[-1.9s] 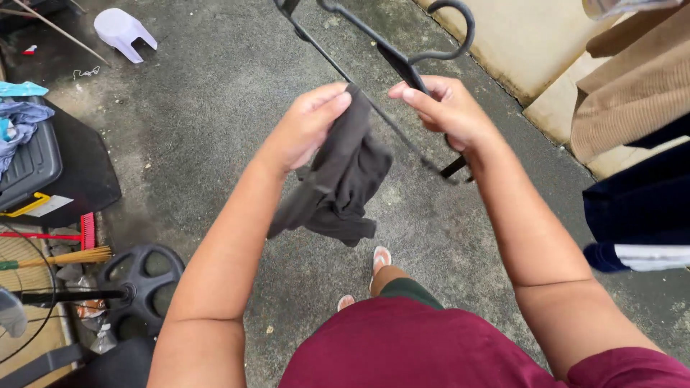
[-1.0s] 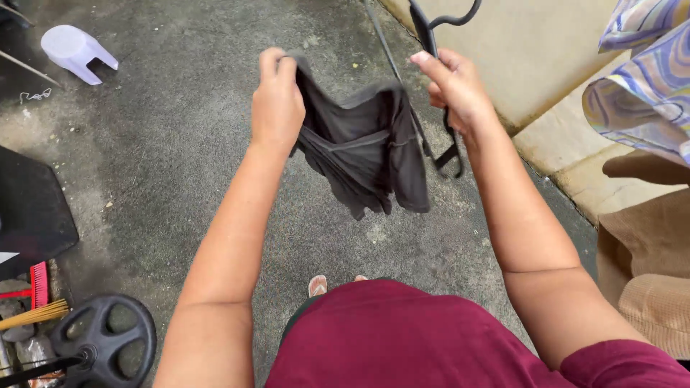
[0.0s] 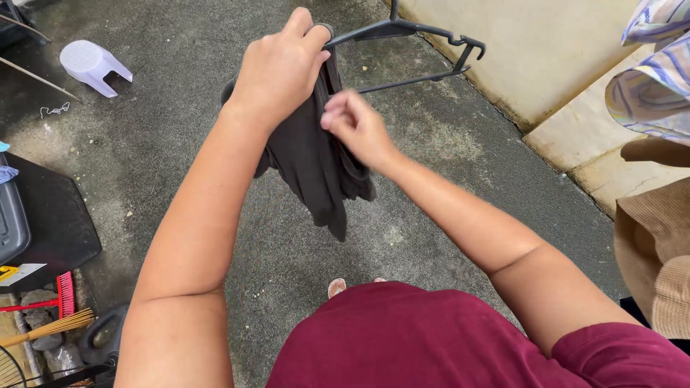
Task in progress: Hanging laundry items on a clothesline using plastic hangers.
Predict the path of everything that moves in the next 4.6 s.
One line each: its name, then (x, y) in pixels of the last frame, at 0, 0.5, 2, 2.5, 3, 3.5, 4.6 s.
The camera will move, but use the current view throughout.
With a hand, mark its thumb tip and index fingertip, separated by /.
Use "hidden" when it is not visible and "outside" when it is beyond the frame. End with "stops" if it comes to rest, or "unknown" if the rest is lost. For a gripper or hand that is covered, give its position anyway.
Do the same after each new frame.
dark grey V-neck T-shirt: (313, 156) (307, 142) (373, 116) (388, 98) outside outside outside
dark grey plastic hanger: (390, 41) (297, 40) outside outside outside outside outside
left hand: (327, 55)/(322, 39) (226, 73)/(214, 67) (254, 4)/outside outside outside outside outside
right hand: (330, 118)/(331, 105) (415, 102)/(418, 95) outside outside outside outside outside

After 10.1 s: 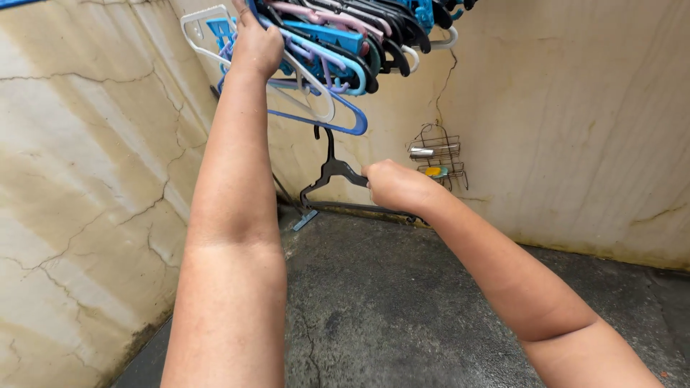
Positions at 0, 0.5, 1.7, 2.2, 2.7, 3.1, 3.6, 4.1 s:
black plastic hanger: (340, 178) (317, 209) outside outside outside outside outside outside
blue plastic hanger: (302, 102) (423, 116) stops
right hand: (376, 190)/(368, 187) (365, 215)/(356, 205) outside outside outside outside outside outside

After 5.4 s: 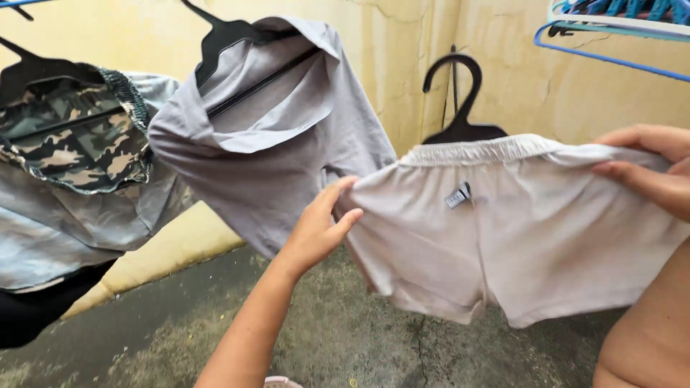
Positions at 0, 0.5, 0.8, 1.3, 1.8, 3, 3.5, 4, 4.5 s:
black plastic hanger: (464, 131) outside outside outside outside outside outside hidden hidden
white shorts: (496, 232) (530, 39) (421, 94) (380, 126) (346, 96) (315, 138) (314, 158) stops
grey shorts on a hanger: (270, 135) (224, 124) (256, 131) (263, 134) (248, 125) (180, 100) stops
camouflage shorts on a hanger: (81, 172) (81, 172) (81, 172) (81, 172) (81, 172) (43, 159) outside (123, 128) (140, 128)
black boxer shorts on a hanger: (43, 307) (43, 307) (43, 307) (43, 307) (43, 307) (43, 307) (53, 240) (46, 201) (27, 185)
left hand: (358, 215)/(352, 182) (179, 46)/(118, 2) (187, 53)/(169, 46) (189, 41)/(191, 39) (199, 43)/(192, 39) (117, 28)/(109, 37) (10, 86)/outside outside outside
right hand: (598, 170)/(593, 157) (459, 7)/outside (378, 16)/(387, 5) (361, 45)/(362, 29) (355, 51)/(355, 34) (289, 60)/(289, 27) (87, 114)/(54, 75) (95, 111)/(81, 60) (108, 95)/(98, 44)

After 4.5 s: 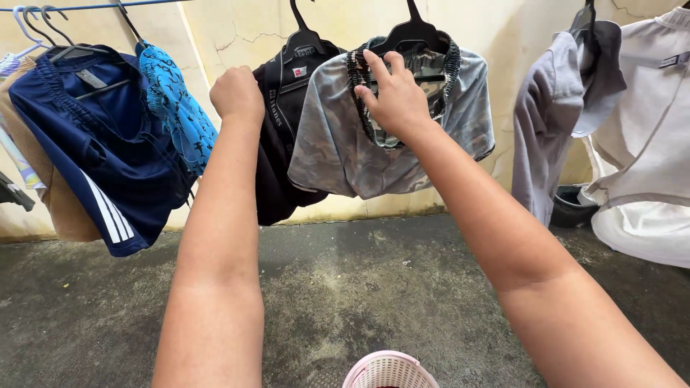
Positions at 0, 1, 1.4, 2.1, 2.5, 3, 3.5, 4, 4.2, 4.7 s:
camouflage shorts on a hanger: (388, 124) (356, 176) hidden hidden hidden hidden hidden hidden hidden hidden
black boxer shorts on a hanger: (280, 140) (250, 192) hidden hidden hidden hidden hidden hidden hidden hidden
right hand: (358, 90)/(369, 50) (383, 158)/(390, 123) (359, 267)/(364, 244) outside outside unknown

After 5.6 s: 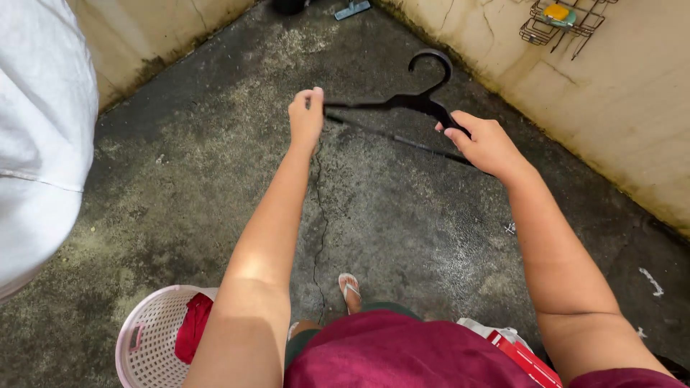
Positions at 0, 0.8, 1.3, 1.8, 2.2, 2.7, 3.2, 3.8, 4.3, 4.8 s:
black plastic hanger: (415, 110) (307, 177) (169, 242) (158, 240) (162, 232) (90, 287) outside outside outside outside
red shorts: (194, 327) (194, 327) (194, 327) (189, 288) (204, 284) (101, 301) outside outside outside outside
left hand: (331, 95)/(329, 105) (218, 206)/(223, 205) (169, 304)/(172, 303) (206, 266)/(201, 263) (212, 254)/(212, 252) (116, 291)/(103, 286) outside outside outside outside
right hand: (444, 137)/(439, 133) (324, 184)/(325, 184) (188, 239)/(195, 239) (173, 240)/(179, 241) (176, 234)/(181, 236) (119, 281)/(116, 278) outside outside outside outside

